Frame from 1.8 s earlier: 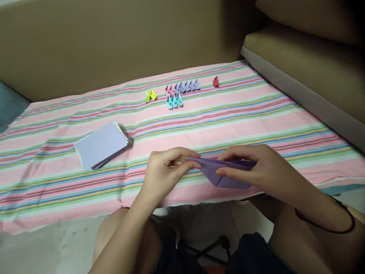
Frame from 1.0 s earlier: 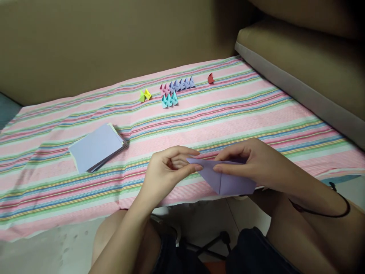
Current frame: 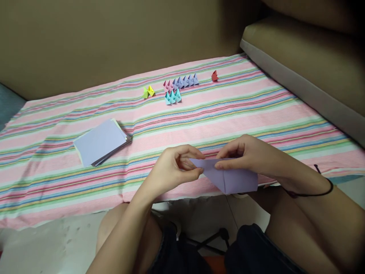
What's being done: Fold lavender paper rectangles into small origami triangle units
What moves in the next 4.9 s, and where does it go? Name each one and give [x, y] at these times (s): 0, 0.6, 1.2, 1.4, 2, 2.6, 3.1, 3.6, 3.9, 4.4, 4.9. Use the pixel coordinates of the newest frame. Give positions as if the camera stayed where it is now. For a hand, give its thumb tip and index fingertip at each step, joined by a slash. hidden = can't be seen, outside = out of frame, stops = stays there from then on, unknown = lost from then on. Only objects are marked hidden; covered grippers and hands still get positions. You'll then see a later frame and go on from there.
folded lavender paper: [228, 176] [209, 161] [203, 167] [203, 168] [201, 172] [200, 172] [201, 174] [203, 172] [204, 170] [206, 156] [197, 161]
left hand: [205, 171]/[206, 159] [194, 145]/[198, 146] [189, 143]/[190, 145] [188, 143]/[191, 146] [185, 141]/[188, 141] [184, 140]/[186, 142] [175, 136]/[175, 137] [189, 144]/[184, 146] [188, 141]/[186, 144] [201, 156]/[195, 156] [193, 151]/[189, 144]
right hand: [216, 166]/[215, 168] [206, 148]/[204, 149] [198, 154]/[196, 154] [197, 154]/[195, 154] [196, 160]/[193, 159] [195, 160]/[195, 159] [195, 161]/[195, 161] [198, 159]/[197, 160] [198, 156]/[197, 158] [199, 145]/[200, 146] [197, 148]/[196, 145]

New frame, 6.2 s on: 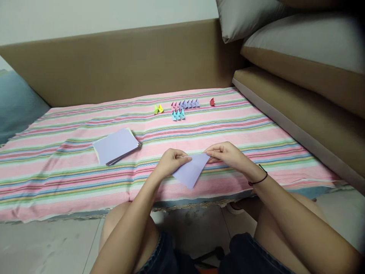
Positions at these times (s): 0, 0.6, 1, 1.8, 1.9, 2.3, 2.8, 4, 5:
folded lavender paper: [192, 169] [200, 168] [203, 167] [208, 164] stops
left hand: [193, 158]/[191, 162] [206, 186]/[209, 179] [199, 186]/[205, 178] [203, 169]/[203, 171] [205, 169]/[202, 168] [204, 171]/[206, 164] [202, 178]/[207, 169] stops
right hand: [205, 153]/[203, 155] [212, 160]/[210, 162] [217, 158]/[211, 159] [213, 170]/[213, 173] [213, 170]/[212, 173] [213, 169]/[214, 173] [213, 168]/[215, 173] [213, 168]/[215, 173] [217, 167]/[214, 168]

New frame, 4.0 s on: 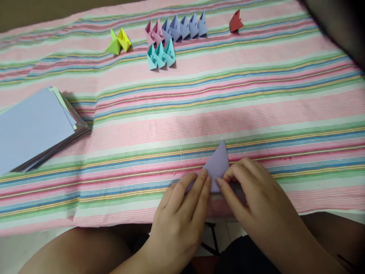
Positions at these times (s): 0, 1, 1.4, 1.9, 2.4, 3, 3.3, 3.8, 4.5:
right hand: [224, 179]/[227, 190] [233, 179]/[226, 181] [234, 184]/[228, 183] [228, 185]/[230, 185] [231, 185]/[229, 184] [231, 184]/[227, 183] [240, 187]/[226, 182] [229, 186]/[230, 185] [226, 184]/[230, 185]

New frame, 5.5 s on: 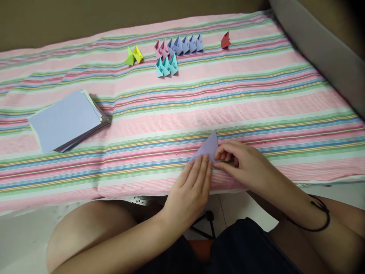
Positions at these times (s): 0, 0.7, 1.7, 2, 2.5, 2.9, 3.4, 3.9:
folded lavender paper: [208, 150] [208, 150] [209, 152] [209, 153] [207, 154] [207, 153] [208, 155] [207, 159]
left hand: [207, 184]/[213, 163] [210, 183]/[212, 162] [210, 182]/[213, 161] [209, 182]/[212, 162] [209, 183]/[211, 162] [208, 183]/[210, 162] [200, 166]/[199, 161] [200, 165]/[203, 162]
right hand: [216, 162]/[219, 162] [220, 162]/[217, 160] [232, 189]/[215, 171] [227, 192]/[215, 171] [220, 196]/[214, 175] [218, 192]/[212, 171] [219, 189]/[201, 169] [210, 186]/[187, 166]

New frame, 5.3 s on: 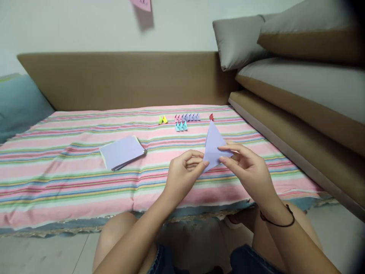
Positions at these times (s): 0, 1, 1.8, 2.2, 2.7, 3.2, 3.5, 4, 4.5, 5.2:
folded lavender paper: [216, 148] [215, 136] [216, 131] [220, 129] [219, 130] [217, 126] [216, 126] [210, 125] [202, 120] [200, 120]
left hand: [211, 163]/[205, 160] [210, 131]/[212, 122] [211, 134]/[211, 117] [214, 136]/[215, 115] [214, 134]/[215, 121] [212, 132]/[212, 119] [211, 132]/[210, 117] [205, 127]/[199, 115] [199, 122]/[191, 113] [199, 121]/[191, 112]
right hand: [221, 158]/[220, 149] [216, 138]/[220, 142] [222, 133]/[222, 121] [219, 130]/[215, 130] [217, 129]/[214, 127] [225, 123]/[215, 130] [223, 125]/[215, 125] [220, 128]/[209, 128] [206, 140]/[198, 147] [205, 138]/[200, 147]

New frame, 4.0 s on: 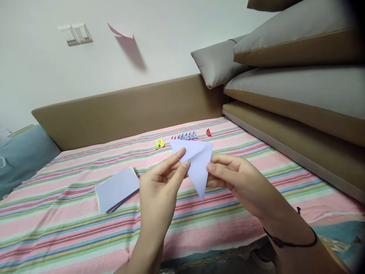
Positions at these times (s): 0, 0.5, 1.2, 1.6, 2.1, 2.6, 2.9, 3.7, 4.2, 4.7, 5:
folded lavender paper: [196, 161] [187, 155] [185, 155] [184, 154] [183, 151] [191, 154] [206, 143] [218, 150] [201, 150] [189, 170] [186, 189]
left hand: [190, 164]/[183, 149] [183, 159]/[175, 148] [183, 158]/[175, 147] [179, 157]/[172, 146] [180, 155]/[166, 142] [195, 162]/[181, 147] [206, 167]/[201, 169] [192, 163]/[188, 158] [188, 162]/[184, 161] [190, 175]/[192, 168] [190, 187]/[194, 185]
right hand: [205, 165]/[196, 164] [193, 180]/[188, 188] [193, 177]/[190, 187] [194, 178]/[190, 187] [192, 178]/[192, 186] [193, 174]/[193, 175] [202, 161]/[205, 165] [204, 162]/[204, 162] [209, 159]/[208, 163] [198, 170]/[197, 178] [189, 184]/[191, 185]

